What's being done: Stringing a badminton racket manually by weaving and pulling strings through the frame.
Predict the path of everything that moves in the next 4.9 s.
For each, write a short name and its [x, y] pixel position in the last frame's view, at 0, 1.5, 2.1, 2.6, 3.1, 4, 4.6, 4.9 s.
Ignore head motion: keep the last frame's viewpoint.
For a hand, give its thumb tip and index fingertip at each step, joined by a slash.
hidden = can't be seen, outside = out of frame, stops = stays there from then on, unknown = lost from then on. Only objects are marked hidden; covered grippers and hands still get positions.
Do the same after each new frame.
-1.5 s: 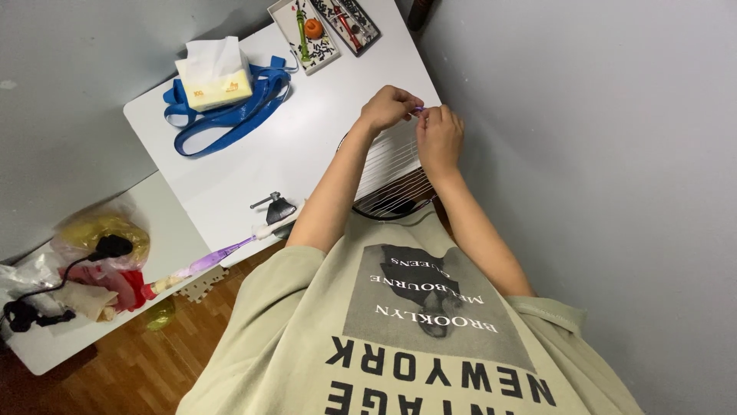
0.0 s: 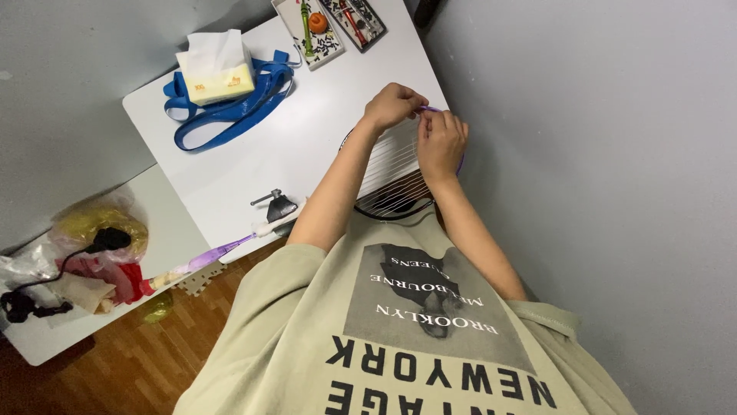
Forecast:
thin white racket string: [423, 113] [429, 114] [423, 115] [423, 114] [422, 114] [423, 113] [425, 105] [413, 92]
left hand: [422, 100]/[424, 105] [423, 109]/[427, 108] [406, 115]/[418, 99] [403, 115]/[418, 103] [405, 114]/[419, 103] [401, 115]/[419, 102] [428, 98]/[424, 100] [409, 70]/[414, 74]
right hand: [422, 117]/[425, 118] [428, 120]/[433, 118] [426, 115]/[430, 116] [428, 116]/[432, 116] [426, 115]/[430, 116] [426, 114]/[430, 114] [423, 113]/[429, 114] [415, 110]/[437, 92]

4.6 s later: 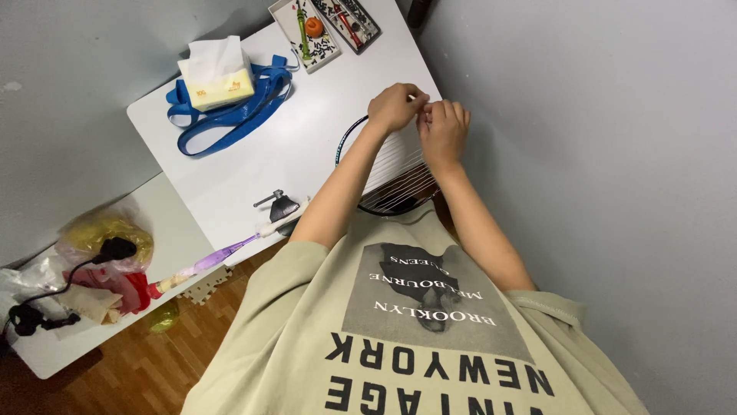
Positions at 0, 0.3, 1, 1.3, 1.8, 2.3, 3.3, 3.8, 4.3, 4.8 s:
thin white racket string: [421, 105] [410, 93] [390, 79] [404, 71] [398, 94] [356, 79] [374, 92] [416, 85] [422, 78] [382, 60]
left hand: [424, 97]/[421, 100] [406, 71]/[410, 75] [353, 60]/[359, 68] [389, 78]/[394, 87] [393, 84]/[400, 100] [190, 21]/[197, 43] [112, 115]/[148, 126] [428, 112]/[425, 101] [403, 76]/[412, 76] outside
right hand: [420, 113]/[426, 113] [412, 110]/[433, 91] [420, 78]/[414, 85] [416, 43]/[412, 54] [390, 100]/[401, 88] [411, 94]/[414, 98] [409, 82]/[408, 92] [414, 14]/[409, 23] [429, 79]/[445, 73] [408, 89]/[411, 97]

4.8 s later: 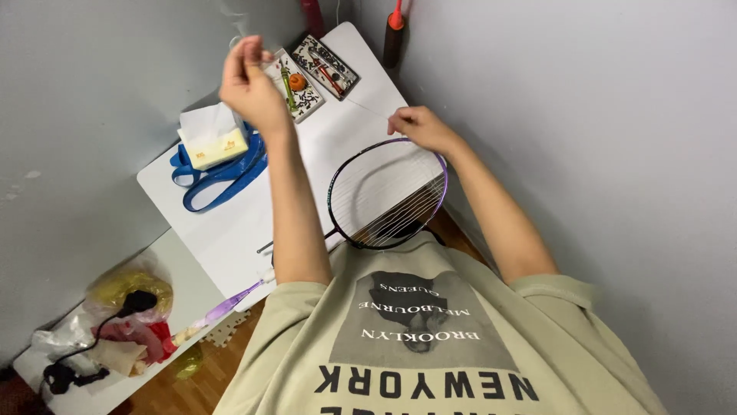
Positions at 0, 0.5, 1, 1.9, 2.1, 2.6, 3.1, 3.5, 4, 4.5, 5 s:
thin white racket string: [359, 105] [372, 107] [398, 163] [429, 206] [431, 211] [442, 174] [426, 97] [374, 104] [389, 115] [402, 157] [425, 202]
left hand: [253, 47]/[261, 39] [396, 126]/[400, 126] [394, 114]/[399, 125] [406, 110]/[409, 122] [407, 111]/[410, 124] [422, 102]/[425, 113] [421, 88]/[424, 102] [361, 107]/[367, 102] [357, 108]/[368, 110] [393, 132]/[392, 128] [379, 137]/[384, 135]
right hand: [388, 126]/[393, 132] [379, 85]/[372, 87] [445, 212]/[437, 214] [429, 232]/[426, 227] [424, 235]/[420, 236] [427, 203]/[415, 201] [411, 228]/[423, 208] [457, 174]/[457, 164] [397, 124]/[393, 131] [425, 171]/[416, 168] [484, 265]/[479, 267]

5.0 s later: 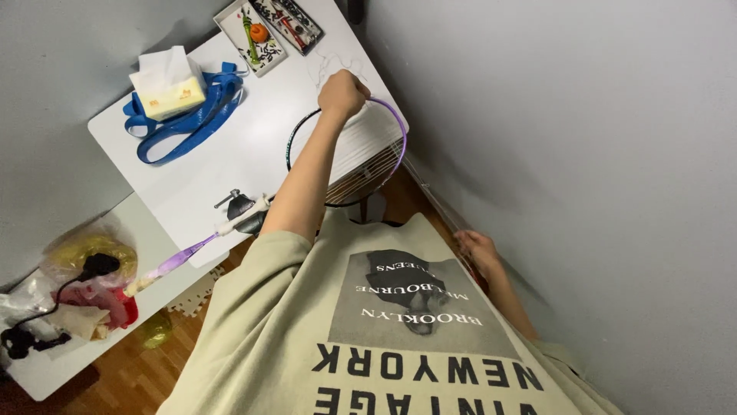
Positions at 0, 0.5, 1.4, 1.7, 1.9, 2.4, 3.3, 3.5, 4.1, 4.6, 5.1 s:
thin white racket string: [405, 167] [404, 160] [412, 172] [411, 171] [418, 176] [417, 174] [415, 169] [418, 166] [416, 168] [412, 172] [414, 175]
left hand: [361, 95]/[366, 94] [343, 89]/[353, 88] [243, 62]/[242, 62] [246, 68]/[237, 62] [260, 79]/[268, 75] [370, 158]/[367, 156] [410, 174]/[413, 183] [411, 179]/[415, 183] stops
right hand: [459, 233]/[454, 236] [414, 184]/[415, 169] [435, 191]/[429, 201] [434, 190]/[430, 197] [437, 186]/[429, 184] [436, 181]/[427, 179] [422, 178]/[420, 177] stops

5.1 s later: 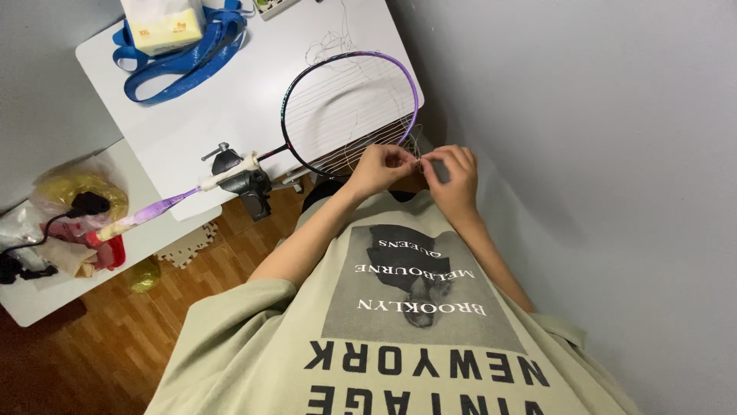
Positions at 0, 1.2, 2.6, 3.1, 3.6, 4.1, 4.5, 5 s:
thin white racket string: [417, 156] [421, 171] [421, 133] [422, 160] [439, 137] [451, 157] [449, 117] [371, 96]
left hand: [414, 166]/[412, 166] [318, 174]/[311, 169] [429, 151]/[431, 154] [400, 187]/[398, 194] [315, 226]/[313, 223] [292, 221]/[288, 218] [339, 140]/[332, 133] [317, 157]/[323, 165]
right hand: [424, 162]/[427, 158] [468, 173]/[462, 178] [473, 128]/[455, 138] [446, 135]/[439, 137] [472, 114]/[465, 120] [471, 113]/[467, 126] [453, 124]/[465, 111] [398, 48]/[397, 53]

